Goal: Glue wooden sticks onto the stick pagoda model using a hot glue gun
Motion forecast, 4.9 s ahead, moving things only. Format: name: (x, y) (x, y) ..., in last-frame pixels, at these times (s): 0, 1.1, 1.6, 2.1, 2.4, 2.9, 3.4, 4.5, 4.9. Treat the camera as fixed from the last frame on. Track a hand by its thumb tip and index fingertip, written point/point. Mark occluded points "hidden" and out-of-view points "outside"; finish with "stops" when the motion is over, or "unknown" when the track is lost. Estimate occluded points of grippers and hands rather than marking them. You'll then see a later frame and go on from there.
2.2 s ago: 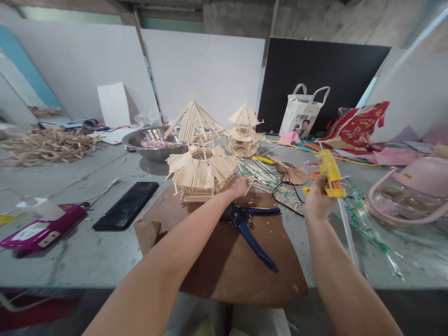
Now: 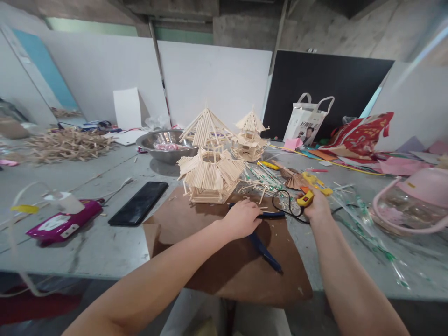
yellow hot glue gun: (313, 186) (294, 191) (289, 197) stops
thin wooden stick: hidden hidden hidden hidden hidden hidden (268, 164) (237, 197) (189, 170)
left hand: (260, 221)/(261, 218) (242, 214)/(246, 215) (240, 213)/(244, 216) (239, 229)/(247, 230) (243, 235)/(254, 232) (247, 237)/(257, 224) (242, 214)/(249, 212) (233, 203)/(233, 204) (190, 178)/(198, 175)
right hand: (307, 183)/(308, 187) (296, 189)/(297, 192) (256, 209)/(253, 209) (256, 181)/(256, 180) (254, 179)/(256, 176) (248, 185)/(251, 184) (265, 173)/(264, 175) (246, 199)/(240, 195) (250, 196)/(258, 176)

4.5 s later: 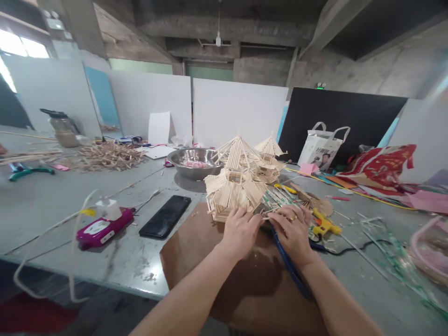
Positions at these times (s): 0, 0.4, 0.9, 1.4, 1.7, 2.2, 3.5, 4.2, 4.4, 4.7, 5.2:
thin wooden stick: (265, 217) (223, 187) (217, 183) (218, 183) (218, 184) (219, 182) (222, 178) (221, 182) stops
left hand: (262, 223)/(261, 224) (225, 194)/(230, 192) (216, 189)/(217, 179) (220, 191)/(221, 180) (220, 190)/(221, 179) (221, 181)/(224, 176) (226, 169)/(232, 174) (225, 169)/(232, 172) stops
right hand: (274, 220)/(269, 216) (278, 217)/(289, 198) (278, 217)/(278, 203) (277, 217)/(276, 206) (277, 217)/(276, 206) (277, 217)/(275, 208) (277, 218)/(272, 212) stops

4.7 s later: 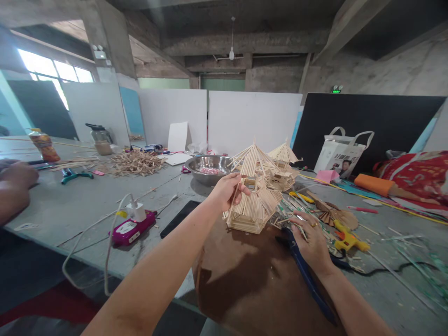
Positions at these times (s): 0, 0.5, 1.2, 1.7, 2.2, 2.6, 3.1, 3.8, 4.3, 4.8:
blue-handled cutters: (293, 246) (293, 246) (293, 246) (293, 246) (296, 249) (299, 249) (312, 261) (311, 226) (302, 242) (302, 244)
thin wooden stick: (237, 189) (236, 189) (237, 188) (296, 211) (289, 219) (288, 217) (290, 218) (287, 215) (297, 226) (297, 226)
left hand: (241, 177)/(246, 178) (241, 177)/(249, 177) (240, 176)/(247, 179) (290, 224)/(291, 236) (286, 230)/(287, 240) (284, 228)/(285, 237) (285, 229)/(286, 238) (282, 226)/(283, 236) (288, 235)/(286, 250) (288, 236)/(286, 252)
right hand: (295, 226)/(290, 221) (295, 226)/(290, 221) (296, 226)/(290, 221) (304, 228)/(309, 233) (296, 266)/(299, 245) (301, 254)/(296, 240) (324, 290)/(317, 252) (315, 238)/(311, 219) (307, 254)/(300, 232) (306, 255)/(300, 234)

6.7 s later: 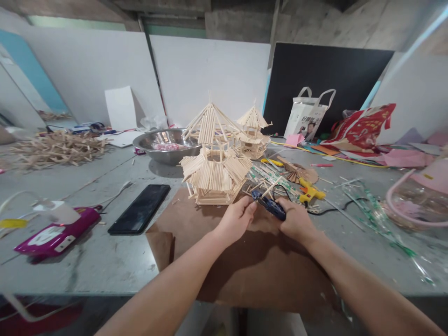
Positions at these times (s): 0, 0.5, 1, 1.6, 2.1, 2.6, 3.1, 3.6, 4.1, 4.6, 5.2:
thin wooden stick: (265, 192) (267, 193) (267, 193) (270, 196) (270, 196) (271, 196) (267, 194) (271, 195) (274, 203) (268, 195) (272, 197)
left hand: (258, 204)/(256, 213) (259, 205)/(257, 217) (259, 206)/(258, 216) (262, 208)/(262, 220) (260, 209)/(262, 221) (264, 209)/(263, 219) (256, 207)/(260, 208) (262, 209)/(264, 217) (260, 218)/(263, 228) (261, 208)/(264, 210) (263, 212)/(263, 222)
right hand: (277, 217)/(273, 210) (272, 216)/(269, 203) (273, 218)/(272, 211) (271, 217)/(268, 202) (271, 217)/(269, 204) (272, 217)/(269, 203) (273, 217)/(269, 205) (272, 217)/(269, 203) (273, 221)/(269, 208) (270, 217)/(269, 203) (270, 218)/(269, 203)

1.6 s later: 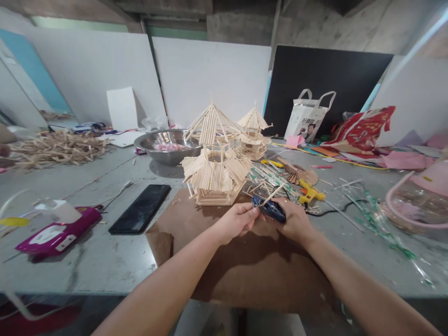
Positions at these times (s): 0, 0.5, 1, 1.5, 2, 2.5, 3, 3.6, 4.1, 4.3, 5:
left hand: (262, 208)/(262, 220) (261, 210)/(262, 221) (264, 209)/(263, 220) (257, 207)/(260, 208) (262, 209)/(264, 218) (260, 218)/(263, 229) (261, 209)/(264, 210) (263, 213)/(263, 222) (261, 213)/(262, 225) (261, 208)/(262, 213) (263, 210)/(265, 218)

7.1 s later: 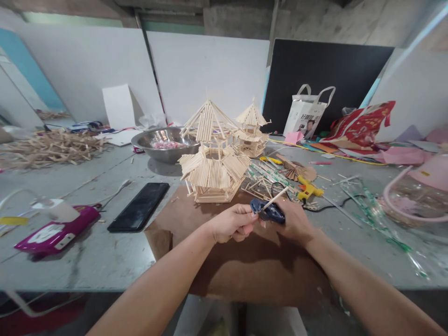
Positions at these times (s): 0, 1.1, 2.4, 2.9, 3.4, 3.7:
blue-handled cutters: (271, 212) (270, 200) (267, 204) stops
thin wooden stick: (272, 201) (266, 194) (258, 207) (274, 196) (273, 196) (268, 201)
left hand: (258, 216)/(263, 226) (257, 204)/(253, 216) (255, 210)/(249, 216) (250, 210)/(249, 211) (259, 211)/(262, 211) (263, 213)/(264, 216)
right hand: (269, 218)/(267, 207) (266, 210)/(273, 191) (264, 206)/(271, 212) (272, 198)/(267, 198) (275, 194)/(272, 194) (268, 201)/(266, 201)

